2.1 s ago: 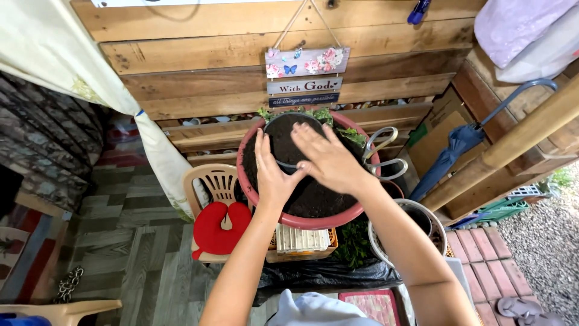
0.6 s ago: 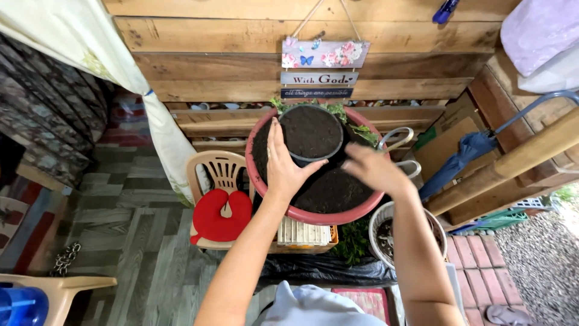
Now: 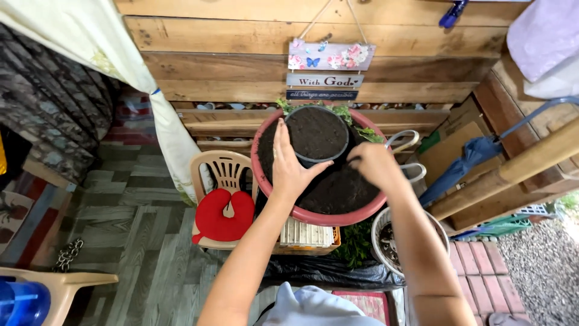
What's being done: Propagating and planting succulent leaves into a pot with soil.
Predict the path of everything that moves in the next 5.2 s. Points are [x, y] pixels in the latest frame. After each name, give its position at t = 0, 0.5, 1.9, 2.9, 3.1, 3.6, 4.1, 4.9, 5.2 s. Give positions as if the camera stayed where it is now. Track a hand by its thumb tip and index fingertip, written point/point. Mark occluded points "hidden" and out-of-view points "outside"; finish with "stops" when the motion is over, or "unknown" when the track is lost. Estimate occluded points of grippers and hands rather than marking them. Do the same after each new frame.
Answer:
small dark round plant pot: [316, 136] [316, 136] [319, 133] [331, 142] [333, 144] [333, 149] [325, 142] stops
succulent cutting with pale tip: hidden hidden [335, 117] [335, 117] [335, 117] [326, 123] [345, 95] [329, 129] [329, 127]
left hand: [330, 163]/[280, 123] [331, 163]/[281, 123] [305, 150]/[290, 124] [308, 156]/[302, 134] [320, 160]/[311, 136] [314, 161]/[307, 147] [295, 140]/[285, 120] [289, 132]/[282, 121] [289, 132]/[283, 122]
right hand: [353, 166]/[349, 157] [326, 122]/[320, 109] [350, 174]/[353, 170] [335, 99]/[331, 95] [331, 103]/[327, 97] [332, 112]/[327, 107] [355, 90]/[354, 89] [342, 123]/[344, 122] [327, 133]/[329, 128]

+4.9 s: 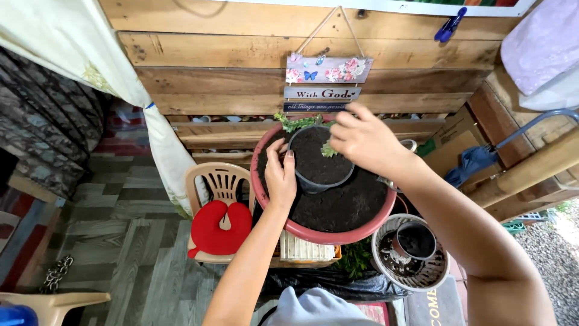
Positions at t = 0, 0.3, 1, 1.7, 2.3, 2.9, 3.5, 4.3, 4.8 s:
left hand: [289, 152]/[281, 141] [288, 152]/[282, 141] [288, 153]/[283, 142] [319, 151]/[317, 145] [315, 155]/[313, 156] [304, 173]/[301, 150] [316, 172]/[315, 160] [317, 162]/[317, 141] [310, 157]/[309, 141]
right hand: [343, 146]/[345, 145] [329, 156]/[330, 151] [355, 143]/[342, 125] [333, 155]/[338, 152] [330, 158]/[338, 159] [343, 171]/[346, 152] [334, 168]/[340, 159] [337, 166]/[346, 138] [331, 157]/[320, 142]

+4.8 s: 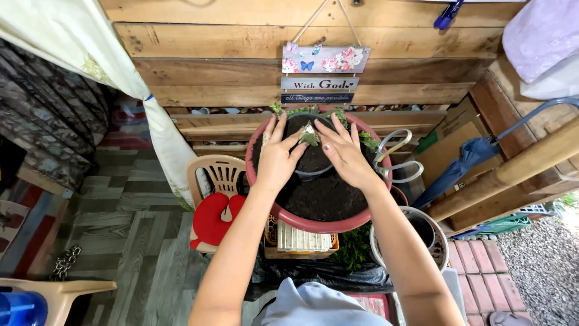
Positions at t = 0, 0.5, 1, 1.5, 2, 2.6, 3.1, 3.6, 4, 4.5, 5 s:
left hand: [305, 146]/[304, 130] [285, 138]/[292, 125] [298, 148]/[297, 141] [300, 146]/[295, 145] [294, 147]/[292, 127] [294, 147]/[290, 125] [294, 147]/[288, 123] [294, 145]/[292, 122] [295, 147]/[297, 126] [294, 147]/[297, 127] [294, 150]/[296, 131]
right hand: [325, 145]/[315, 131] [327, 140]/[316, 127] [355, 154]/[352, 137] [338, 201]/[336, 182] [341, 140]/[338, 130] [330, 144]/[320, 131] [356, 146]/[360, 146] [348, 183]/[341, 177] [333, 134]/[330, 124] [329, 156]/[320, 139] [336, 154]/[329, 129]

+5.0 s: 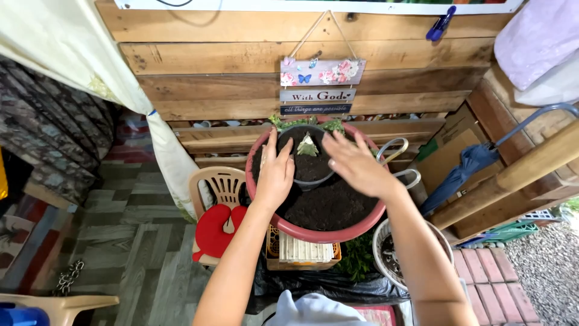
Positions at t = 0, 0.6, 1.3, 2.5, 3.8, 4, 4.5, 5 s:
left hand: [291, 159]/[292, 141] [300, 174]/[297, 159] [300, 176]/[290, 153] [317, 182]/[303, 134] [309, 185]/[302, 140] [312, 177]/[300, 136] [280, 147]/[268, 129] [275, 150]/[264, 127]
right hand: [332, 162]/[324, 138] [323, 190]/[314, 168] [334, 172]/[324, 154] [322, 155]/[310, 134] [336, 176]/[334, 152] [334, 181]/[327, 164] [345, 159]/[343, 142] [357, 156]/[352, 144]

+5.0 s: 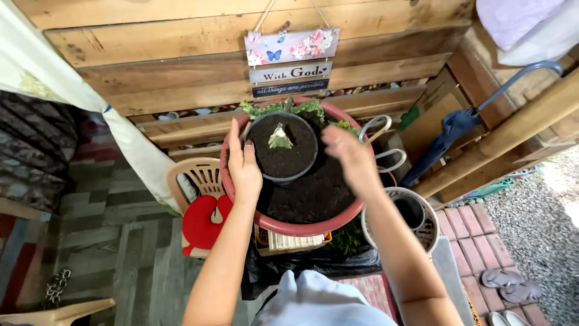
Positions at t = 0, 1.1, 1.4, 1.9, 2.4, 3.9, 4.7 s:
green jagged succulent cutting: [346, 129] [346, 129] [334, 139] [339, 150] [321, 174] [328, 175] [321, 170]
garden scissors with loop handles: [380, 146] [380, 146] [380, 146] [380, 146] [380, 146] [354, 165] [354, 176]
left hand: [249, 143]/[235, 118] [248, 142]/[234, 121] [249, 142]/[234, 121] [273, 158]/[266, 144] [318, 184]/[309, 184] [317, 175]/[317, 171] [310, 169]/[307, 168]
right hand: [338, 141]/[331, 129] [349, 117]/[348, 119] [345, 128]/[339, 126] [353, 154]/[355, 151] [336, 178]/[335, 171] [357, 181]/[373, 169] [346, 195]/[360, 191]

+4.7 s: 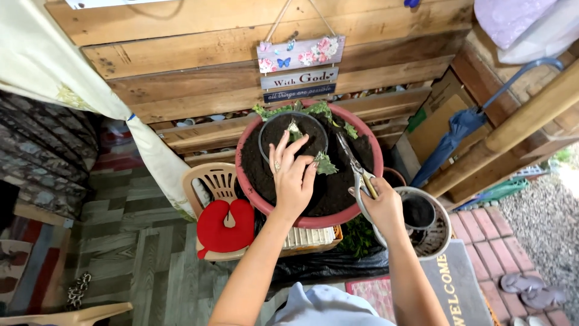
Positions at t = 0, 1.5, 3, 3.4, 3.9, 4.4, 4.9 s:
green jagged succulent cutting: [325, 164] [330, 180] [321, 163] stops
garden scissors with loop handles: [358, 172] [361, 161] [356, 182] [353, 184] [350, 183] [352, 180] [352, 177]
left hand: [314, 164]/[312, 164] [324, 181]/[322, 179] [311, 157]/[311, 157] [309, 158]/[308, 156] stops
right hand: [351, 190]/[365, 187] [353, 165]/[368, 154] [343, 200]/[353, 192] [343, 199]/[354, 194] [345, 193]/[346, 192] [338, 196]/[356, 183] [341, 190]/[357, 182]

